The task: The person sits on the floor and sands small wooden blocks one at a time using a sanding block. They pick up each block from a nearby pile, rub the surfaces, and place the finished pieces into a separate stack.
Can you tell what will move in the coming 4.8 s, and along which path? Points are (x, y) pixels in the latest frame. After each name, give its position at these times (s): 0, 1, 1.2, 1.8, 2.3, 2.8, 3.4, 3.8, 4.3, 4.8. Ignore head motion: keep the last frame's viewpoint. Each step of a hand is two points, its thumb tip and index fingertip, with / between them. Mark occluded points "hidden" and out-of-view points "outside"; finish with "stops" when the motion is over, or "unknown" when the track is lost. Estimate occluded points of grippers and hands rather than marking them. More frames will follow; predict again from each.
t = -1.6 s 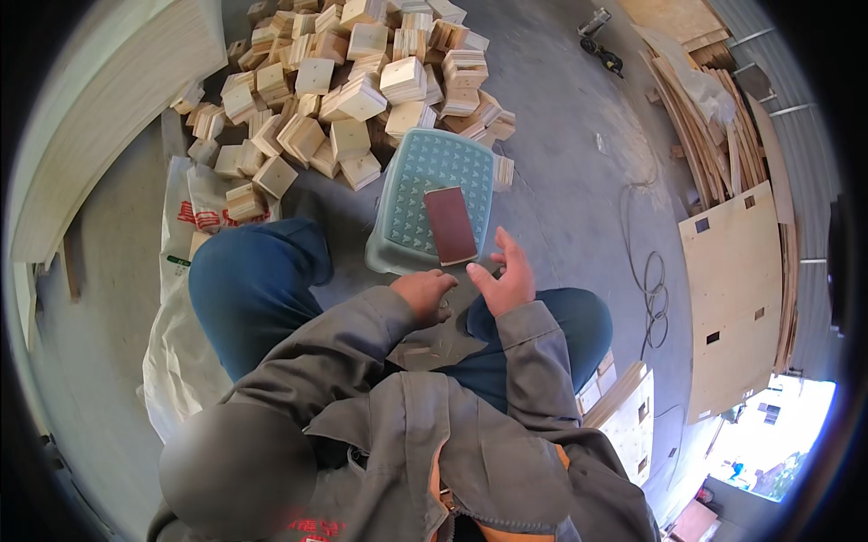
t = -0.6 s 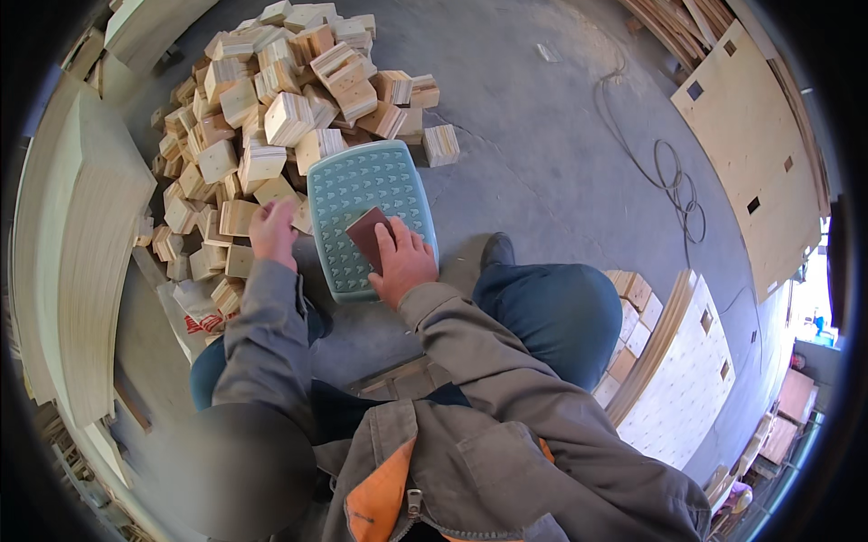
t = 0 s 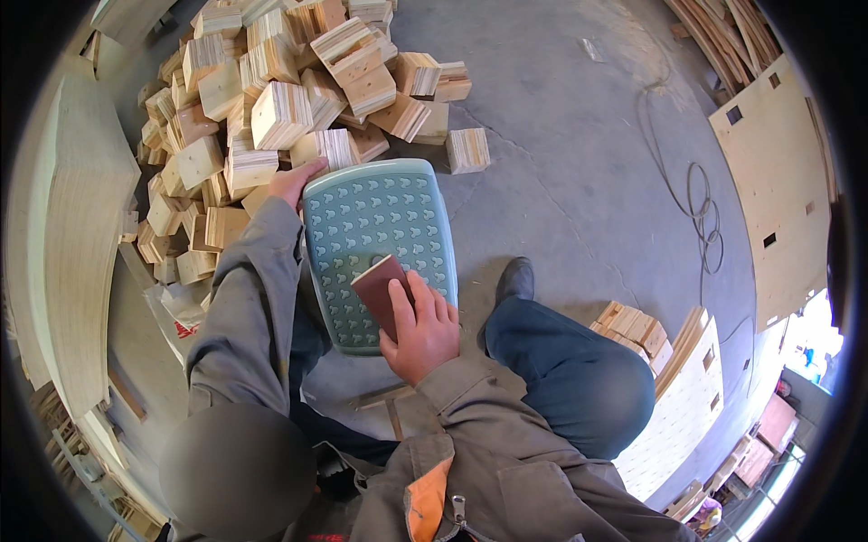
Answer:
reddish-brown sanding block: (388, 294) (390, 294) (392, 292) (394, 281) (459, 289) (451, 289) (447, 315) (411, 337) (406, 256) (424, 307)
layered plywood cube: (327, 149) (331, 139) (351, 131) (304, 114) (369, 266) (362, 260) (372, 269) (401, 279) (402, 278) (408, 276)
left hand: (321, 160)/(321, 174) (308, 140)/(320, 148) (329, 135)/(338, 144) (254, 141)/(278, 135) (342, 287)/(354, 279) (343, 291)/(324, 260) (384, 308)/(327, 239) (414, 312)/(364, 262) stops
right hand: (389, 331)/(394, 281) (391, 329)/(394, 280) (394, 327)/(397, 277) (391, 315)/(411, 262) (438, 320)/(479, 263) (430, 317)/(470, 262) (431, 347)/(464, 284) (412, 369)/(399, 333) (399, 289)/(393, 236) (418, 334)/(414, 287)

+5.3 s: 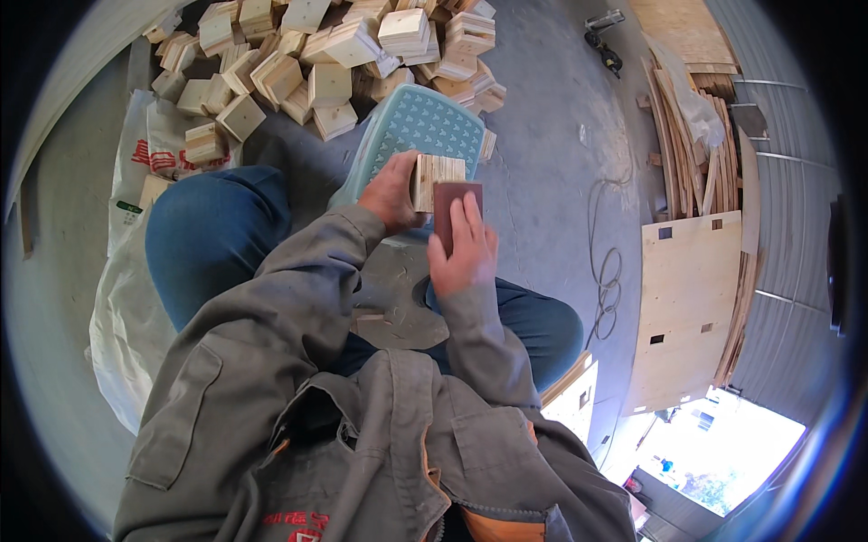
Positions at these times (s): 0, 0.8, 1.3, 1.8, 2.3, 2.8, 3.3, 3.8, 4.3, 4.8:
reddish-brown sanding block: (458, 220) (447, 200) (446, 132) (445, 228) (471, 146) (470, 197) (472, 207) (479, 153) (472, 232) (483, 148)
right hand: (436, 242)/(457, 203) (427, 225)/(446, 185) (428, 153)/(448, 119) (426, 255)/(444, 215) (451, 163)/(472, 129) (451, 219)/(472, 181) (450, 231)/(472, 192) (462, 171)/(483, 139) (450, 252)/(472, 217) (462, 166)/(486, 134)

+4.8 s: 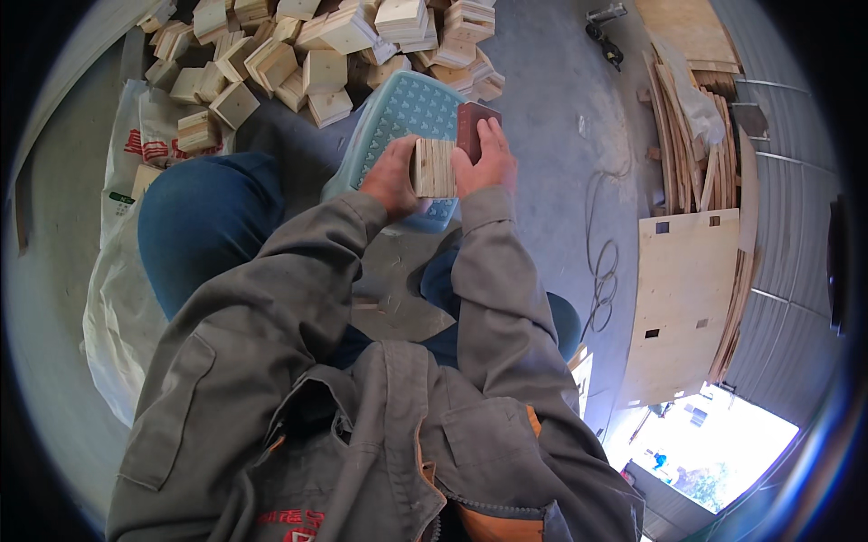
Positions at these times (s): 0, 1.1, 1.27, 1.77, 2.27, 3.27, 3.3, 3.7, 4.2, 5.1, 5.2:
reddish-brown sanding block: (479, 135) (441, 218) (441, 213) (457, 167) (455, 171) (464, 206) (467, 206) (466, 219) (473, 212) (470, 142) (485, 131)
layered plywood cube: (437, 168) (439, 166) (437, 165) (435, 168) (433, 167) (424, 164) (426, 164) (429, 189) (433, 179) (432, 161) (436, 159)
left hand: (427, 198)/(421, 139) (438, 189)/(424, 140) (436, 190)/(422, 140) (433, 191)/(421, 138) (430, 191)/(420, 139) (420, 185)/(403, 137) (420, 185)/(405, 138) (420, 209)/(422, 155) (429, 213)/(416, 137) (425, 188)/(418, 129) (427, 188)/(423, 130)
right hand: (457, 154)/(482, 121) (421, 247)/(436, 205) (425, 240)/(437, 200) (437, 195)/(458, 156) (442, 197)/(460, 158) (458, 219)/(477, 195) (457, 218)/(476, 193) (455, 231)/(473, 205) (462, 223)/(484, 201) (448, 163)/(467, 131) (463, 149)/(487, 119)

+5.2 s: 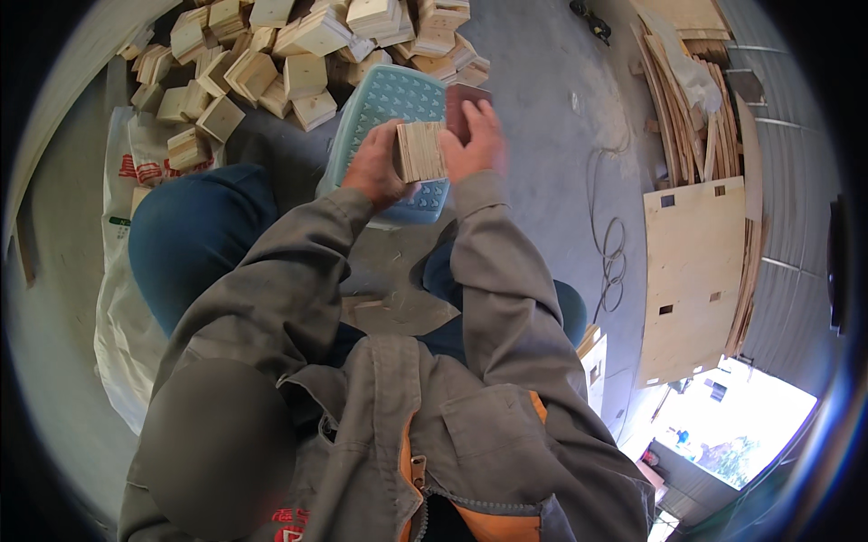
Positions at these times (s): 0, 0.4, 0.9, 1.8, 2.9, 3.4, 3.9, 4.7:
reddish-brown sanding block: (468, 117) (461, 207) (461, 109) (455, 135) (468, 206) (467, 161) (467, 145) (469, 153)
layered plywood cube: (422, 150) (423, 151) (424, 152) (425, 151) (432, 156) (431, 156) (433, 156) (436, 162)
left hand: (416, 180)/(405, 123) (413, 180)/(402, 123) (417, 182)/(406, 123) (414, 180)/(405, 122) (419, 185)/(412, 129) (419, 186)/(413, 128) (422, 185)/(415, 128) (427, 188)/(421, 132)
right hand: (448, 137)/(469, 105) (438, 232)/(458, 195) (440, 131)/(455, 98) (438, 158)/(450, 122) (447, 229)/(463, 195) (446, 183)/(463, 149) (447, 165)/(463, 133) (448, 174)/(466, 142)

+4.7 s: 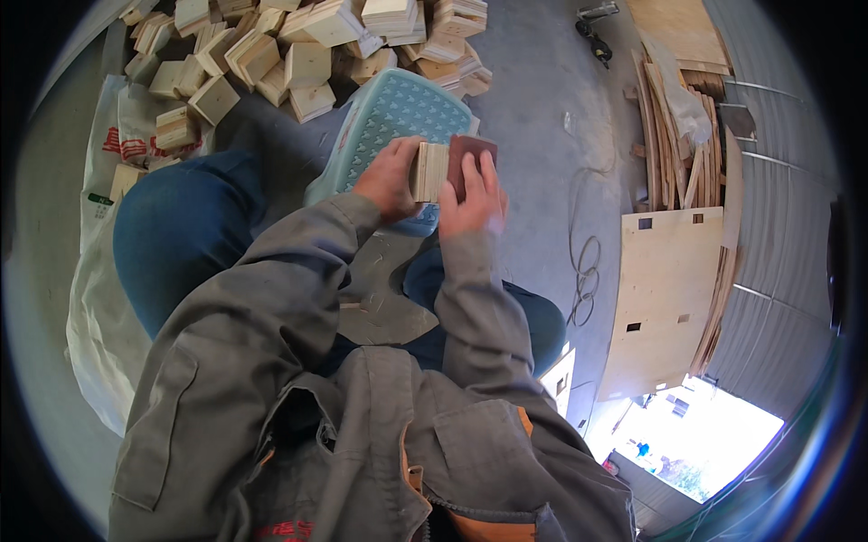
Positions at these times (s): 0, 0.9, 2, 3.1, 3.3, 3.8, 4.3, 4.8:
reddish-brown sanding block: (471, 168) (470, 136) (460, 152) (436, 226) (439, 193) (440, 181) (446, 138) (434, 223)
right hand: (448, 187)/(469, 157) (448, 154)/(468, 126) (437, 174)/(458, 140) (414, 250)/(429, 214) (421, 216)/(435, 179) (416, 208)/(435, 171) (425, 158)/(443, 124) (409, 250)/(427, 213)

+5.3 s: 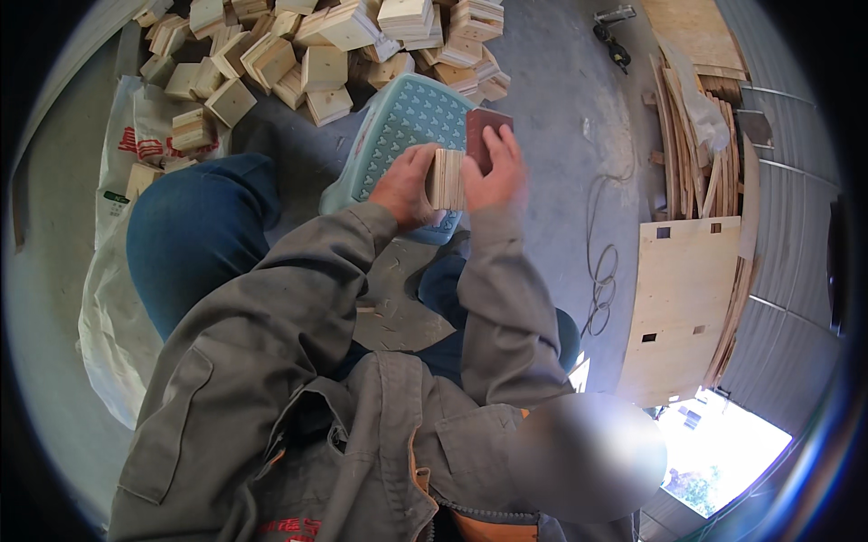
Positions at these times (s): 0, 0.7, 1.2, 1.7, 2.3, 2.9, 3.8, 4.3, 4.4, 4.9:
reddish-brown sanding block: (488, 141) (495, 243) (448, 233) (472, 145) (454, 230) (478, 187) (468, 235) (473, 217) (473, 203) (489, 178)
layered plywood cube: (452, 180) (439, 180) (424, 195) (426, 195) (431, 195) (434, 200) stops
left hand: (440, 208)/(440, 149) (420, 194)/(448, 143) (401, 214)/(423, 155) (404, 216)/(427, 159) (409, 211)/(427, 159) (413, 213)/(433, 160) stops
right hand: (468, 161)/(488, 131) (481, 252)/(509, 229) (417, 259)/(443, 225) (451, 160)/(472, 133) (430, 255)/(447, 221) (479, 192)/(474, 173) (464, 242)/(478, 218) (461, 228)/(483, 200) (470, 211)/(481, 187) (493, 173)/(482, 157)

